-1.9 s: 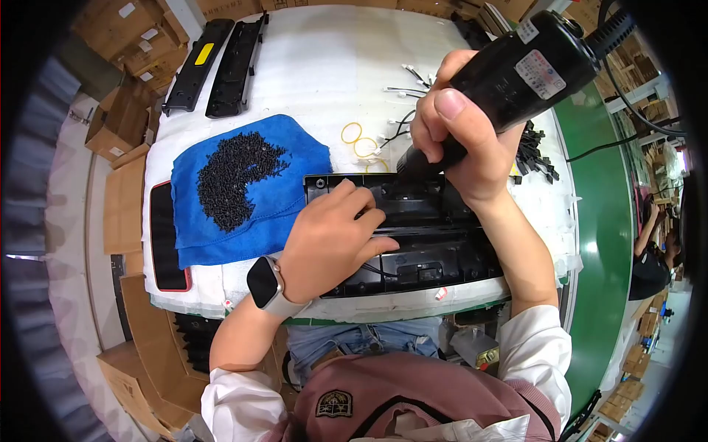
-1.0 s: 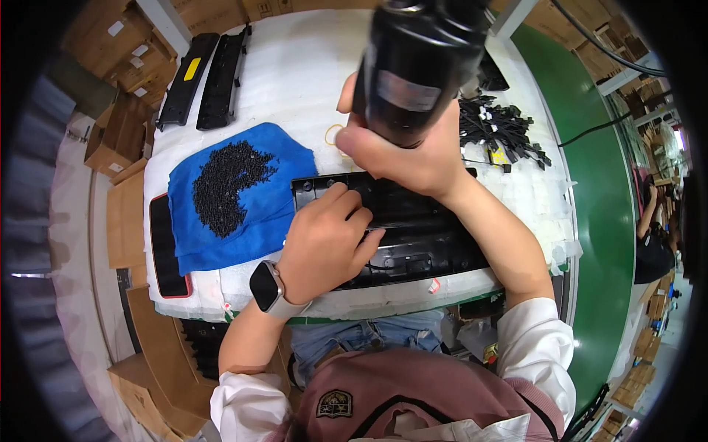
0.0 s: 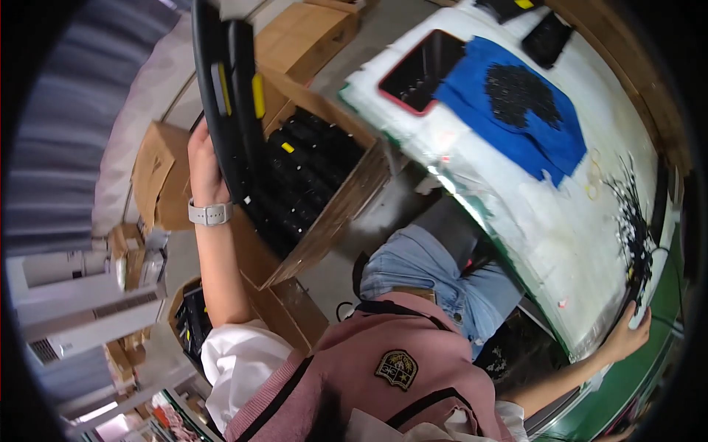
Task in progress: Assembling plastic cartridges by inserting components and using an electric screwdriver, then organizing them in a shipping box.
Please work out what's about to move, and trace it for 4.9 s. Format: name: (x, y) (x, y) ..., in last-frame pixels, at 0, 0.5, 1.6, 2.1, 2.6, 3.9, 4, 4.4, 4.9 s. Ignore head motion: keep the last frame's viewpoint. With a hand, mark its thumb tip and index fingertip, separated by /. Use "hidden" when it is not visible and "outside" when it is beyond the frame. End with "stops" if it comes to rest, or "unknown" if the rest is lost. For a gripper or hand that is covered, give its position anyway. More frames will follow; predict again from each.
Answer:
black electric screwdriver: (631, 304) (621, 325) stops
black plastic cartridge shell: (219, 110) (257, 209) hidden hidden hidden hidden hidden hidden hidden
black plastic cartridge shell: (252, 122) (273, 201) hidden hidden hidden hidden hidden hidden hidden
black plastic cartridge shell: (511, 6) (511, 6) (511, 6) (516, 3) outside (611, 55) (633, 128) (592, 279) (584, 247)
black plastic cartridge shell: (547, 39) (547, 39) (547, 39) (547, 39) (547, 39) (620, 81) (638, 155) (574, 294) (561, 279)
left hand: (225, 122)/(233, 107) (275, 200)/(271, 205) (274, 132)/(270, 127) outside (507, 6)/outside (587, 63)/(581, 56) (601, 126)/(601, 118) (554, 266)/(563, 258) (536, 285)/(549, 280)
right hand: (637, 302)/(650, 307) (603, 226)/(613, 218) (541, 221)/(551, 213) (578, 261)/(587, 258) (570, 262)/(582, 259) (583, 274)/(591, 277) (592, 296)/(601, 302) (600, 317)/(617, 309) (604, 280)/(611, 268)

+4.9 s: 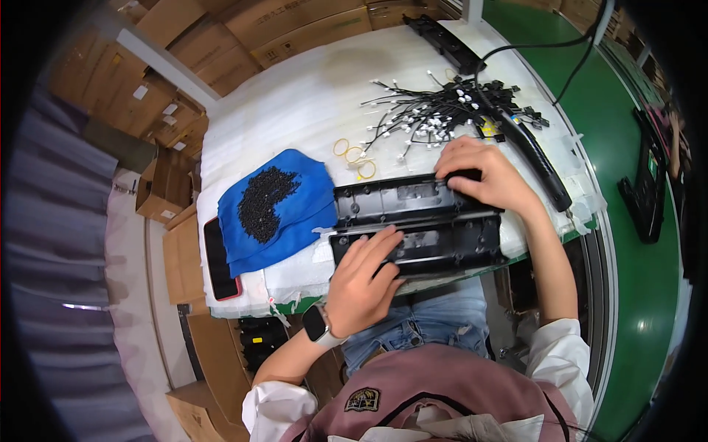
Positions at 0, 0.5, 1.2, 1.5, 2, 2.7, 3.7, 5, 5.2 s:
black electric screwdriver: (534, 159) (534, 154) (608, 165) (603, 243) (583, 261) (590, 266) (597, 289) (520, 83) (471, 36)
black plastic cartridge shell: (412, 199) (414, 175) stops
black plastic cartridge shell: (418, 246) (422, 225) stops
left hand: (397, 282)/(393, 273) (294, 189)/(288, 183) (275, 182)/(275, 184) (397, 234)/(403, 230) (448, 278)/(452, 267) (466, 284)/(464, 265) (394, 66)/(396, 50) (407, 174)/(406, 168) (405, 173)/(401, 169)
right hand: (457, 184)/(448, 172) (543, 148)/(552, 132) (614, 172)/(597, 120) (655, 278)/(648, 206) (636, 293)/(627, 239) (646, 287)/(630, 239) (636, 306)/(625, 272) (545, 107)/(491, 55) (456, 52)/(415, 29)

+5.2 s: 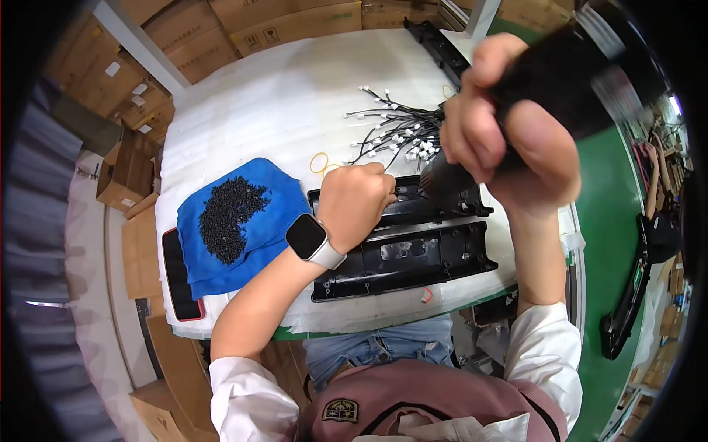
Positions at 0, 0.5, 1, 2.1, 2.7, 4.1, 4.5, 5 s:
black electric screwdriver: (542, 99) (480, 79) (451, 86) (497, 87) (516, 128) (528, 189) (516, 175) (472, 102)
left hand: (388, 198)/(384, 192) (395, 199)/(390, 195) (389, 200)/(387, 197) (234, 229)/(226, 225) (289, 219)/(292, 212) (376, 238)/(381, 232) (376, 239)/(381, 234) (339, 203)/(349, 206)
right hand: (534, 127)/(469, 62) (419, 94)/(403, 77) (394, 120)/(390, 100) (478, 85)/(423, 68) (552, 151)/(457, 90) (646, 235)/(569, 128) (623, 193)/(538, 110) (485, 88)/(419, 76)

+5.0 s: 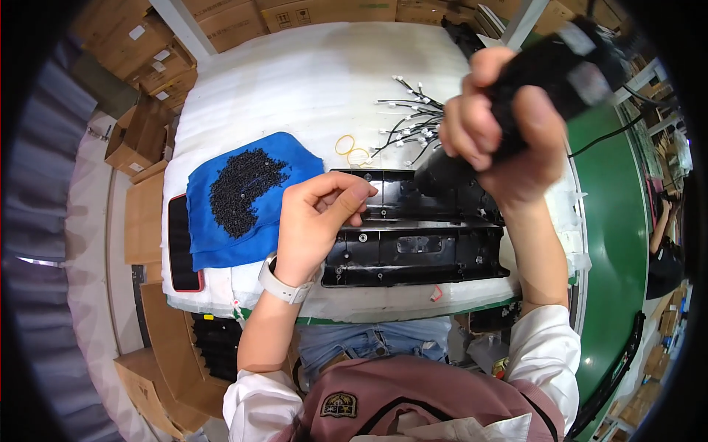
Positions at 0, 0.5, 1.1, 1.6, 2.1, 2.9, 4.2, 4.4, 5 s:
black electric screwdriver: (525, 105) (498, 87) (495, 89) (463, 81) (536, 129) (549, 146) (676, 198) (667, 186) (621, 134)
left hand: (365, 187)/(374, 192) (371, 202)/(379, 196) (365, 196)/(370, 192) (369, 203)/(373, 197) (385, 218)/(389, 206) (400, 261)/(408, 208) (491, 154)/(498, 142) (497, 139)/(501, 130) (382, 110)/(391, 72)
right hand: (541, 94)/(475, 71) (460, 88)/(438, 85) (454, 89)/(435, 81) (412, 95)/(418, 106) (627, 112)/(545, 60) (647, 120)/(581, 70) unknown

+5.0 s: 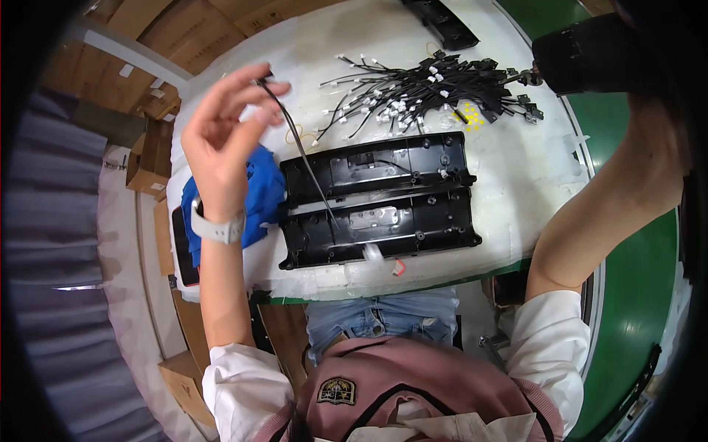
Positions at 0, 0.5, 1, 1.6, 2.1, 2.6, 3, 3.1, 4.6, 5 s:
black electric screwdriver: (608, 55) (533, 70) (432, 71) (383, 106) (373, 112) (364, 120) (335, 126) (335, 126) (380, 125) (390, 154)
black cable with switch and white connector: (306, 160) (354, 243) (393, 241) hidden hidden hidden hidden hidden (335, 237) (335, 237)
left hand: (264, 106)/(265, 69) (350, 230)/(349, 216) (371, 219)/(375, 198) (358, 220)/(356, 197) (356, 224)/(352, 201) (356, 222)/(352, 202) (354, 221)/(349, 205) (354, 222)/(348, 205) (206, 198)/(204, 205) (294, 206)/(291, 200)
right hand: (674, 168)/(660, 140) (562, 48)/(531, 19) (313, 90)/(354, 61) (309, 149)/(319, 123) (308, 155)/(319, 127) (306, 159)/(314, 127) (276, 203)/(295, 175) (276, 197)/(301, 172) (362, 100)/(343, 97) (534, 133)/(384, 49)

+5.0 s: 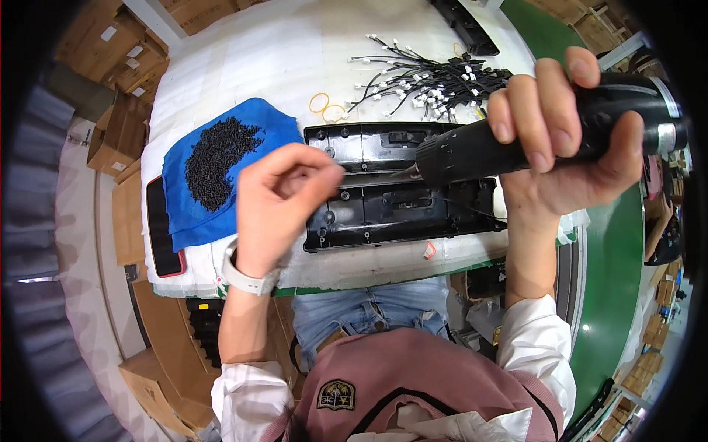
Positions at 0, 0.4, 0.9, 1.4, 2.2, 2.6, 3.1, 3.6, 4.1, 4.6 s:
black electric screwdriver: (548, 133) (545, 147) (540, 145) (533, 146) (508, 104) (504, 107) (501, 110) (498, 109) (479, 76) (606, 139)
left hand: (336, 176)/(333, 169) (375, 192)/(374, 187) (376, 193)/(373, 182) (375, 191)/(375, 183) (357, 189)/(360, 169) (357, 189)/(360, 171) (356, 188)/(360, 171) (356, 188)/(359, 172) (358, 188)/(362, 173) (361, 187)/(368, 171)
right hand: (642, 149)/(585, 69) (647, 179)/(598, 95) (644, 173)/(592, 88) (641, 165)/(588, 86) (446, 124)/(424, 91) (457, 119)/(426, 90) (456, 126)/(426, 93) (445, 122)/(422, 93) (391, 129)/(405, 111) (600, 144)/(562, 88)

